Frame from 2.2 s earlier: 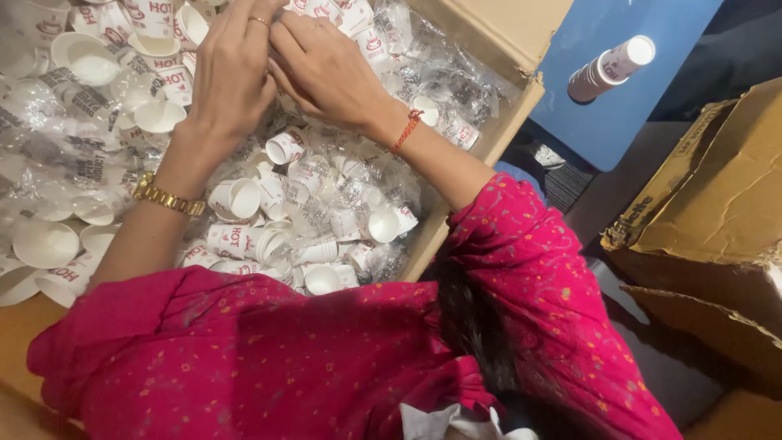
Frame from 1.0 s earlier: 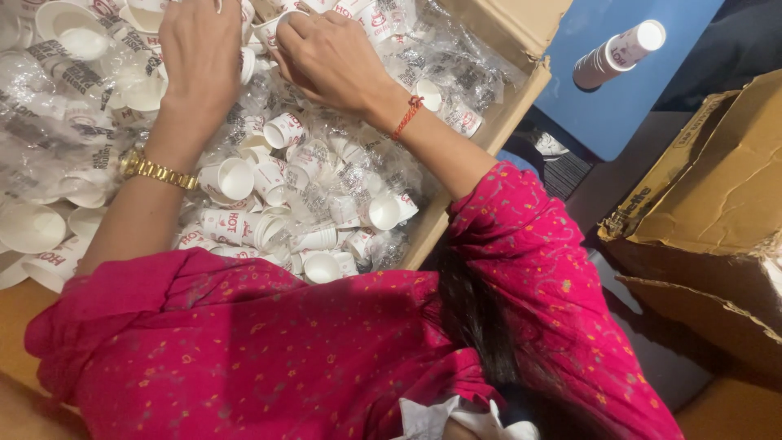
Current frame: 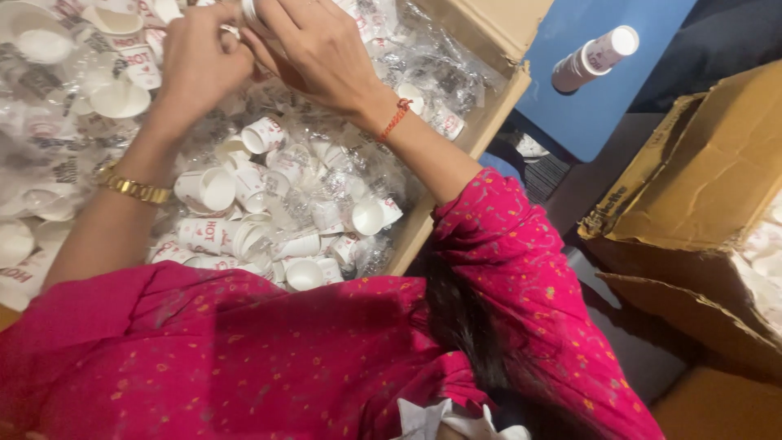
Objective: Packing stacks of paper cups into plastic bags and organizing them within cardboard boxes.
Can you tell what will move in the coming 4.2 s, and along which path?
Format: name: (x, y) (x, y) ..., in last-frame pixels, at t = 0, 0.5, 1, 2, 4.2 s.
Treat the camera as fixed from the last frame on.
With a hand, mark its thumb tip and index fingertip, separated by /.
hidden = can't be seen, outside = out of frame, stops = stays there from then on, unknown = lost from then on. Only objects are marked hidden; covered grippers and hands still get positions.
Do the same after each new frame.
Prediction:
short stack of white paper cups: (253, 10) (250, 15) (271, 26) (303, 43) hidden
left hand: (246, 46)/(254, 33) outside/(226, 2) outside (254, 9)/(264, 19) unknown

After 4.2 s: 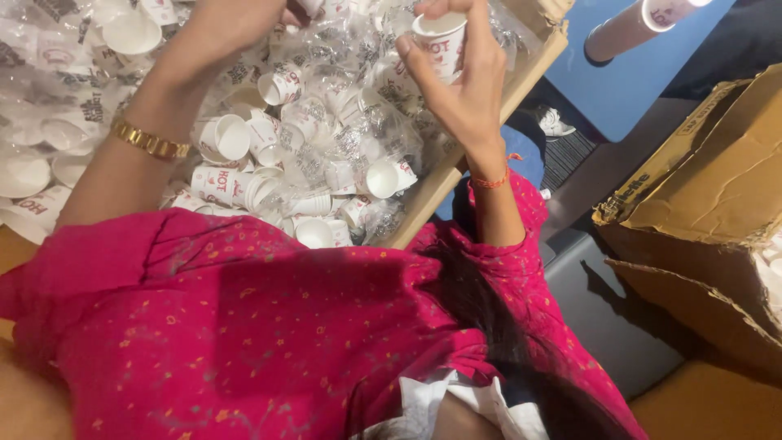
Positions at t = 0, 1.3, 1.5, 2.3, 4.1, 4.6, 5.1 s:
short stack of white paper cups: (440, 46) (441, 13) (436, 23) (419, 80) hidden hidden hidden
white paper cup with red print: hidden (393, 7) (394, 30) (420, 5) hidden hidden hidden
stack of white HOT paper cups: hidden hidden hidden hidden (418, 76) (404, 63) (401, 61)
right hand: (406, 36)/(433, 16) (440, 37)/(436, 17) (420, 59)/(428, 33) (397, 106)/(422, 44) (709, 51)/(745, 65) (416, 89)/(434, 54) (413, 84)/(431, 40)

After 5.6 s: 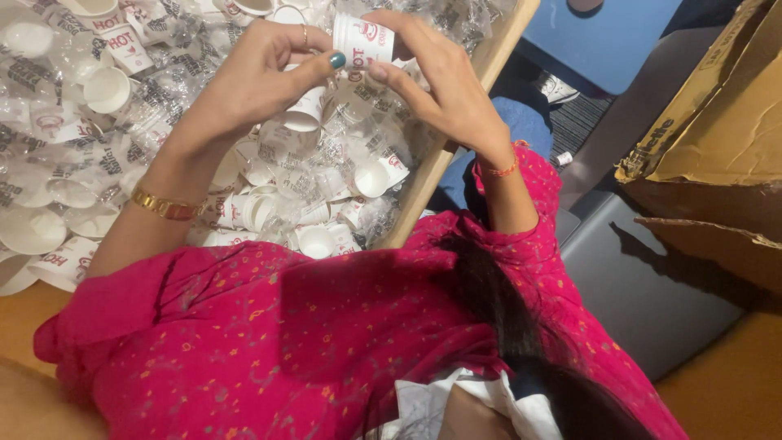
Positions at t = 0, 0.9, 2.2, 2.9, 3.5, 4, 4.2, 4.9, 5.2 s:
stack of white HOT paper cups: (364, 43) (396, 28) (362, 95) (398, 33) (397, 21) (366, 64) (434, 16) (407, 28) (378, 34)
white paper cup with red print: hidden hidden hidden (356, 99) (346, 71) (342, 73) hidden hidden hidden
left hand: (335, 60)/(339, 70) (305, 27)/(292, 55) (367, 125)/(362, 19) (371, 110)/(364, 100) (357, 92)/(340, 47) (363, 102)/(347, 20) (343, 88)/(349, 35) (334, 106)/(340, 81) (323, 102)/(342, 79)
right hand: (377, 69)/(380, 22) (379, 69)/(392, 5) (358, 126)/(354, 91) (399, 46)/(414, 24) (391, 49)/(398, 19) (366, 96)/(370, 64) (406, 26)/(407, 9) (402, 21)/(405, 21) (374, 40)/(382, 18)

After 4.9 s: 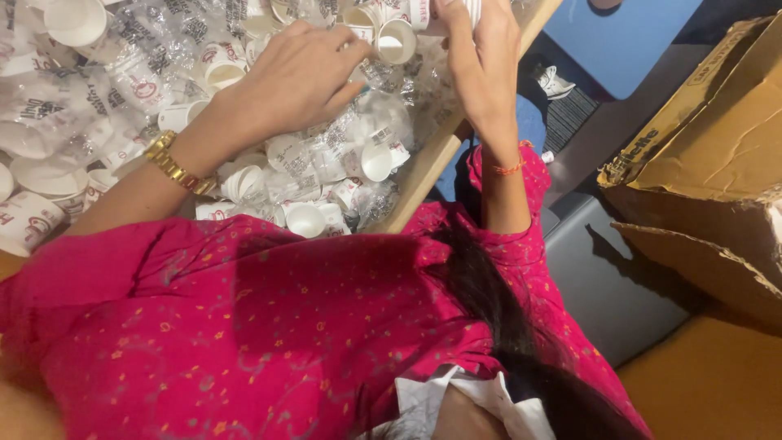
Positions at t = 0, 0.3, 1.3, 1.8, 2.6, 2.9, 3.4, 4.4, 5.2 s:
stack of white HOT paper cups: (440, 12) (412, 14) (391, 28) (400, 25) (402, 23) (404, 27) (397, 24) (422, 5) (384, 50)
white paper cup with red print: hidden hidden hidden hidden hidden hidden hidden (339, 10) (361, 72)
left hand: (359, 84)/(368, 57) (346, 77)/(370, 56) (365, 70)/(346, 12) (319, 45)/(288, 34) (346, 39)/(357, 33) (324, 36)/(350, 25) (272, 30)/(260, 22) (351, 36)/(325, 2) (395, 96)/outside
right hand: (449, 3)/(449, 4) (417, 19)/outside (389, 56)/(391, 21) (382, 49)/(394, 24) (393, 40)/(408, 16) (398, 42)/(401, 6) (399, 43)/(411, 29) (418, 24)/outside (378, 95)/(376, 37)

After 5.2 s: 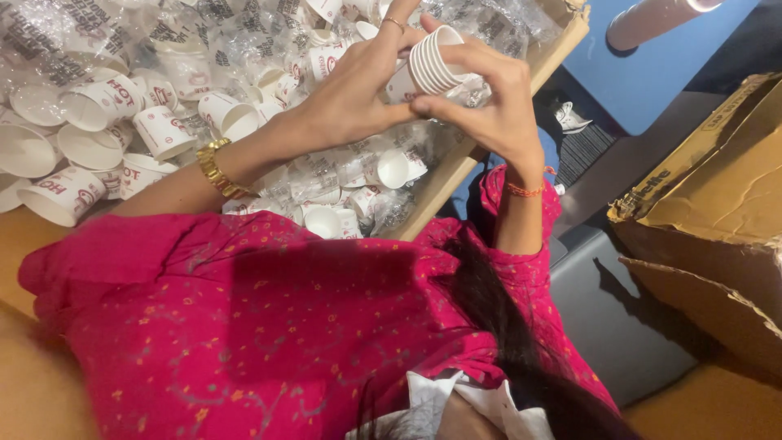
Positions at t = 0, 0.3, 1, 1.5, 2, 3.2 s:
stack of white HOT paper cups: (428, 65) (483, 25) (439, 47) (490, 29) (514, 32) (496, 69)
white paper cup with red print: hidden hidden hidden (363, 79) (389, 37) hidden
left hand: (432, 109)/outside (362, 30)/(360, 3) (413, 84)/outside (356, 99)/(343, 52) (389, 61)/(398, 7) (390, 53)/outside
right hand: (416, 106)/(422, 52) (468, 37)/(483, 15) (435, 72)/(452, 22) (472, 42)/(500, 5) (500, 54)/(561, 6) (468, 96)/(537, 39)

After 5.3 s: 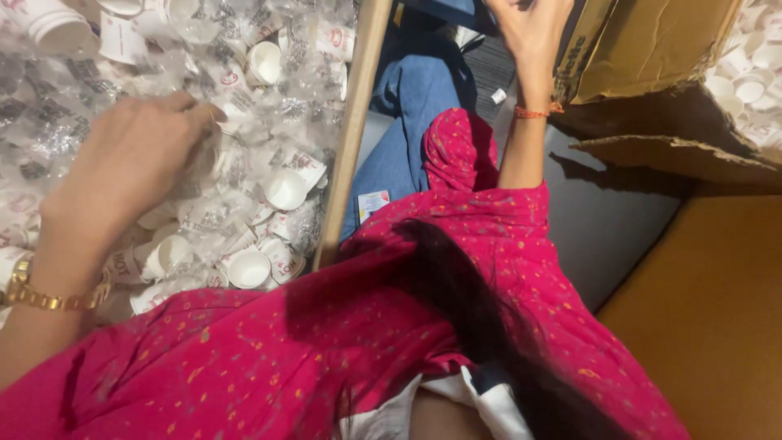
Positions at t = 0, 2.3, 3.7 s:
short stack of white paper cups: hidden (174, 89) (271, 53)
right hand: outside/(514, 0) (198, 128)/(190, 102) (248, 62)/(247, 30)

